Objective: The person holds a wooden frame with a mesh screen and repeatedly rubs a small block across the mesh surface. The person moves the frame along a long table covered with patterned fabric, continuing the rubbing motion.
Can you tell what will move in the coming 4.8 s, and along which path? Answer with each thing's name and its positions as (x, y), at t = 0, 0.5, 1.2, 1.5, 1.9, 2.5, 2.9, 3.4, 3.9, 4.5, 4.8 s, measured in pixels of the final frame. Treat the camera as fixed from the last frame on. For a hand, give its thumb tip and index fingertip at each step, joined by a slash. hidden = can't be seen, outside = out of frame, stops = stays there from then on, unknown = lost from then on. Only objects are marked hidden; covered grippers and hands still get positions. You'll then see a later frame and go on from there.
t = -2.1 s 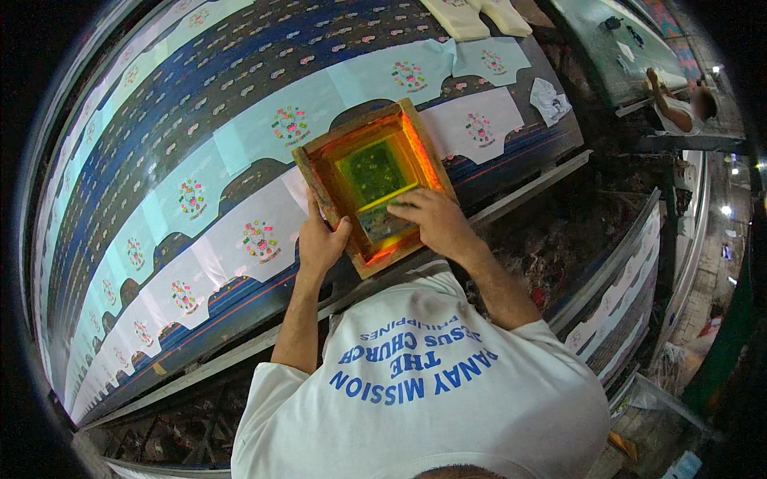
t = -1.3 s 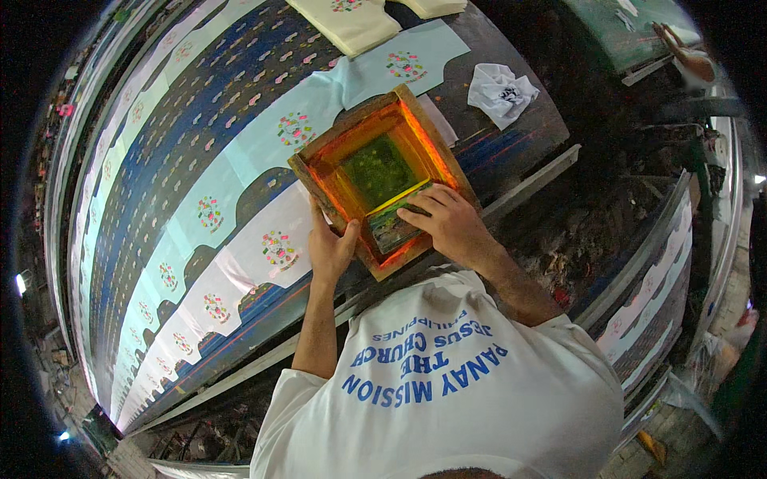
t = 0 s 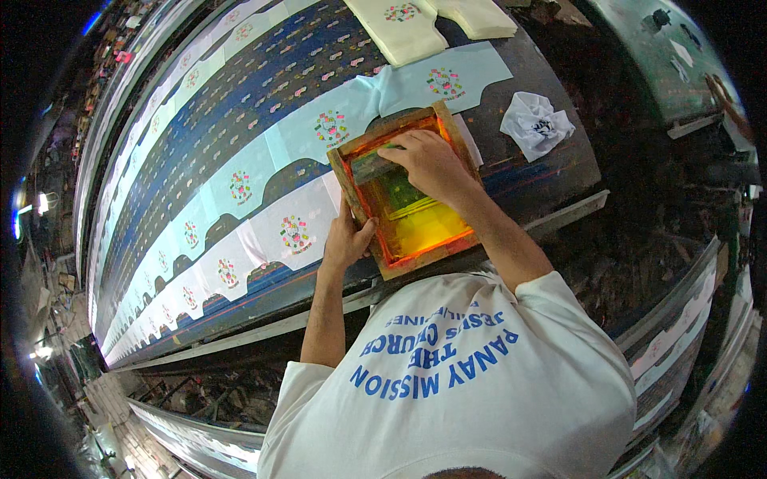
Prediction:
wooden screen printing frame: (407, 188) (413, 189) (413, 187) (409, 188) (409, 185) (405, 175) (450, 223) (601, 252) (652, 267) (688, 212) (697, 196)
small block squeegee: (383, 162) (410, 225) (404, 148) (429, 219) (432, 223) (431, 225) (459, 278) (590, 292) (644, 291) (687, 227) (698, 205)
left hand: (372, 218)/(349, 184) (360, 207)/(349, 185) (361, 204)/(352, 183) (359, 208)/(348, 186) (374, 207)/(348, 183) (364, 207)/(341, 176) (384, 236)/(373, 192) (558, 222)/(578, 175) (639, 236)/(651, 208) (678, 182)/(678, 165) (691, 161)/(692, 150)
right hand: (406, 162)/(384, 149) (430, 230)/(411, 220) (431, 152)/(407, 141) (452, 227)/(430, 210) (456, 235)/(431, 219) (450, 228)/(451, 205) (472, 291)/(477, 274) (586, 310)/(600, 300) (629, 322)/(647, 307) (683, 248)/(690, 243) (694, 224)/(699, 221)

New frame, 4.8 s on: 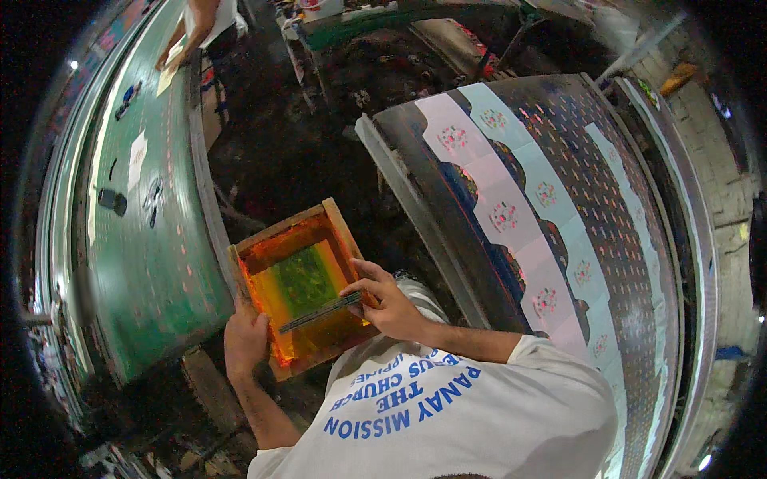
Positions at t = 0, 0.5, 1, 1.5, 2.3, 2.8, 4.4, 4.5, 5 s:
wooden screen printing frame: (304, 286) (281, 169) (406, 81) (444, 148) (448, 155) (450, 154) (448, 156) (450, 158) (451, 150)
small block squeegee: (321, 311) (290, 187) (390, 100) (430, 167) (428, 158) (428, 158) (448, 152) (430, 157) (431, 154)
left hand: (262, 315)/(242, 293) (231, 199)/(211, 180) (361, 67)/(368, 49) (417, 126)/(437, 110) (423, 132)/(441, 116) (425, 134)/(443, 115) (424, 134)/(441, 119) (424, 136)/(442, 119) (423, 126)/(443, 110)
right hand: (354, 310)/(344, 298) (320, 195)/(316, 176) (406, 128)/(419, 108) (432, 195)/(448, 180) (436, 177)/(440, 161) (441, 182)/(442, 162) (459, 168)/(458, 154) (436, 176)/(438, 160) (429, 174)/(438, 157)

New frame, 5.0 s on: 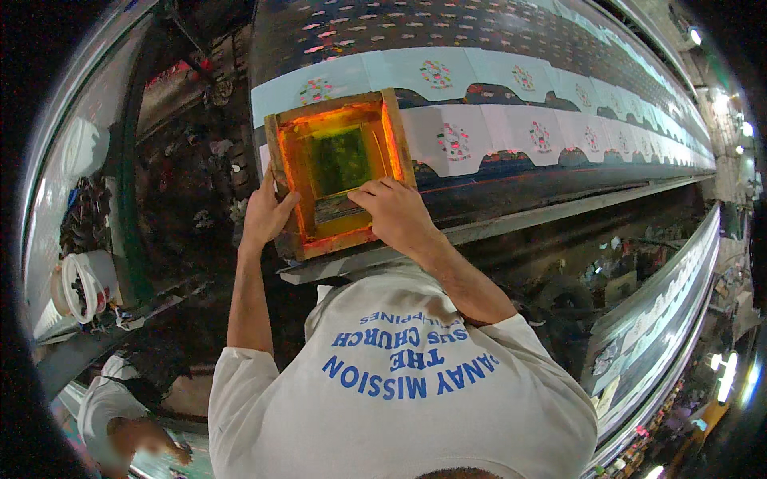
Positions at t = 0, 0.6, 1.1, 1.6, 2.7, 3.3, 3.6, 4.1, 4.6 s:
wooden screen printing frame: (342, 171) (444, 150) (447, 153) (453, 155) (499, 142) (529, 145) (529, 145) (533, 148) (533, 150)
small block squeegee: (348, 204) (460, 183) (467, 192) (449, 124) (512, 175) (544, 174) (545, 177) (532, 123) (539, 160)
left hand: (294, 194)/(274, 158) (397, 175)/(379, 142) (403, 177)/(379, 139) (414, 175)/(384, 137) (459, 162)/(436, 123) (496, 158)/(484, 134) (496, 159)/(480, 133) (506, 161)/(481, 124) (507, 160)/(478, 128)
right hand: (375, 214)/(354, 195) (475, 196)/(463, 172) (489, 205)/(472, 189) (483, 124)/(457, 114) (529, 189)/(516, 170) (555, 188)/(545, 170) (557, 190)/(545, 170) (552, 128)/(534, 115) (559, 168)/(543, 151)

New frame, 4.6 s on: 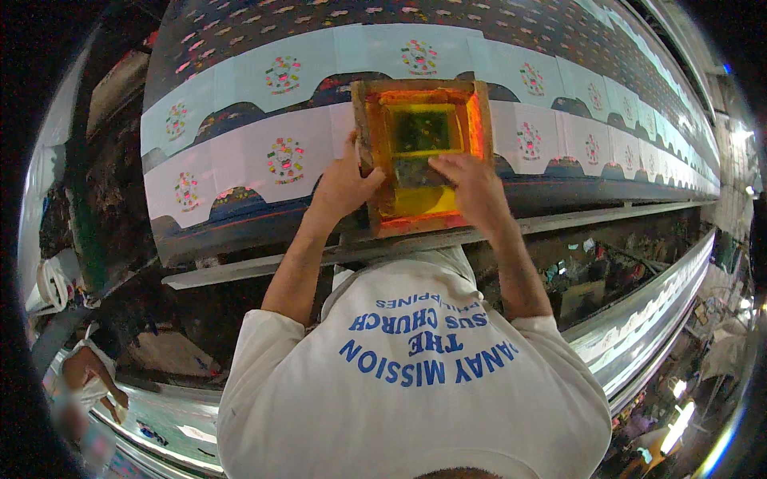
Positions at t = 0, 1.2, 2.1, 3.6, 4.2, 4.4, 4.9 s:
wooden screen printing frame: (423, 156) (524, 148) (523, 154) (585, 156) (581, 159) (583, 160) (589, 158)
small block squeegee: (427, 170) (537, 183) (527, 115) (592, 185) (591, 140) (589, 131) (594, 187)
left hand: (379, 169)/(349, 128) (479, 160)/(466, 130) (491, 162)/(465, 116) (559, 164)/(548, 135) (562, 165)/(545, 126) (566, 163)/(548, 127) (565, 166)/(553, 134)
right hand: (458, 183)/(435, 160) (542, 202)/(545, 173) (547, 124)/(539, 108) (597, 199)/(596, 180) (602, 149)/(596, 134) (602, 140)/(595, 127) (601, 199)/(598, 180)

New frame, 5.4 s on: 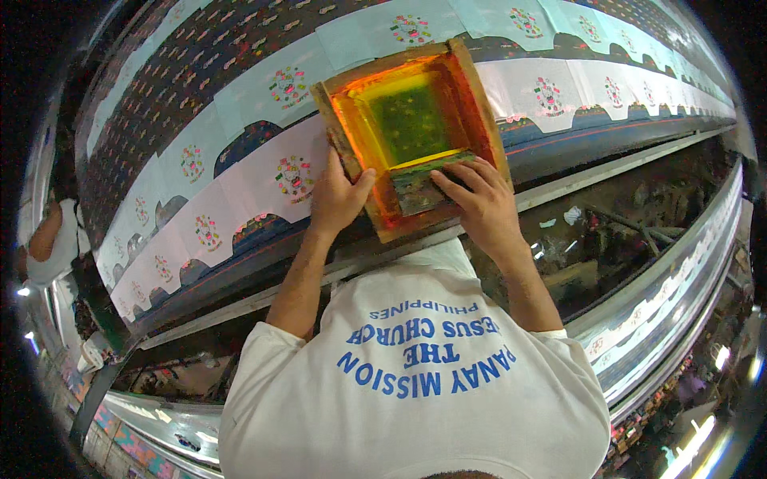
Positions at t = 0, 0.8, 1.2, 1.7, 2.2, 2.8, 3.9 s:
wooden screen printing frame: (411, 137) (431, 135) (436, 136) (437, 137) (442, 127) (543, 106) (543, 111)
small block squeegee: (430, 184) (454, 186) (425, 99) (450, 168) (460, 178) (557, 145) (536, 78)
left hand: (371, 170)/(344, 136) (390, 165)/(367, 130) (397, 162)/(356, 121) (399, 165)/(359, 133) (399, 164)/(363, 123) (505, 126)/(486, 98) (515, 126)/(484, 107)
right hand: (454, 202)/(434, 173) (478, 198)/(459, 178) (451, 100)/(433, 85) (478, 179)/(458, 158) (485, 193)/(468, 168) (571, 159)/(561, 136) (550, 84)/(538, 70)

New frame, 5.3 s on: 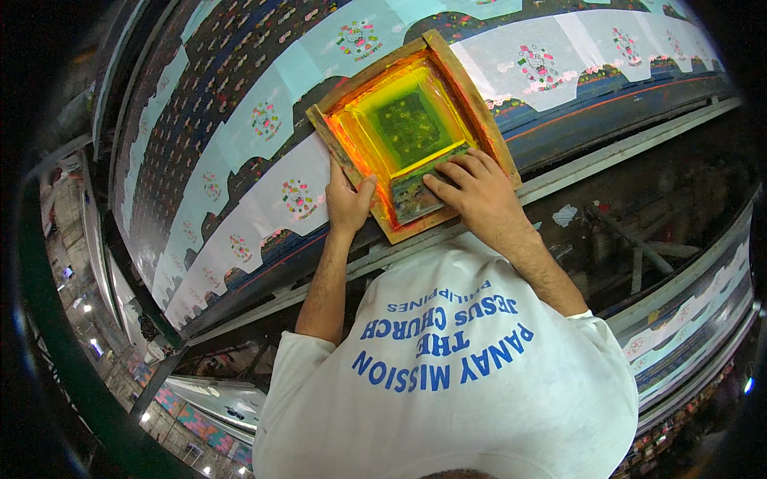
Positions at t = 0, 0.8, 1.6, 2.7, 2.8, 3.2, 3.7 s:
wooden screen printing frame: (412, 134) (412, 136) (432, 118) (529, 82) (531, 82) (537, 85) (537, 80)
small block squeegee: (428, 188) (384, 97) (454, 165) (552, 116) (537, 88) (516, 46) (555, 116)
left hand: (371, 176)/(343, 142) (377, 168)/(347, 135) (393, 161)/(355, 124) (493, 113)/(446, 71) (493, 112)/(446, 72) (504, 111)/(455, 69) (500, 107)/(449, 66)
right hand: (452, 199)/(429, 179) (411, 91)/(388, 85) (494, 179)/(463, 152) (577, 133)/(557, 108) (563, 101)/(544, 79) (546, 48)/(524, 36) (586, 139)/(562, 107)

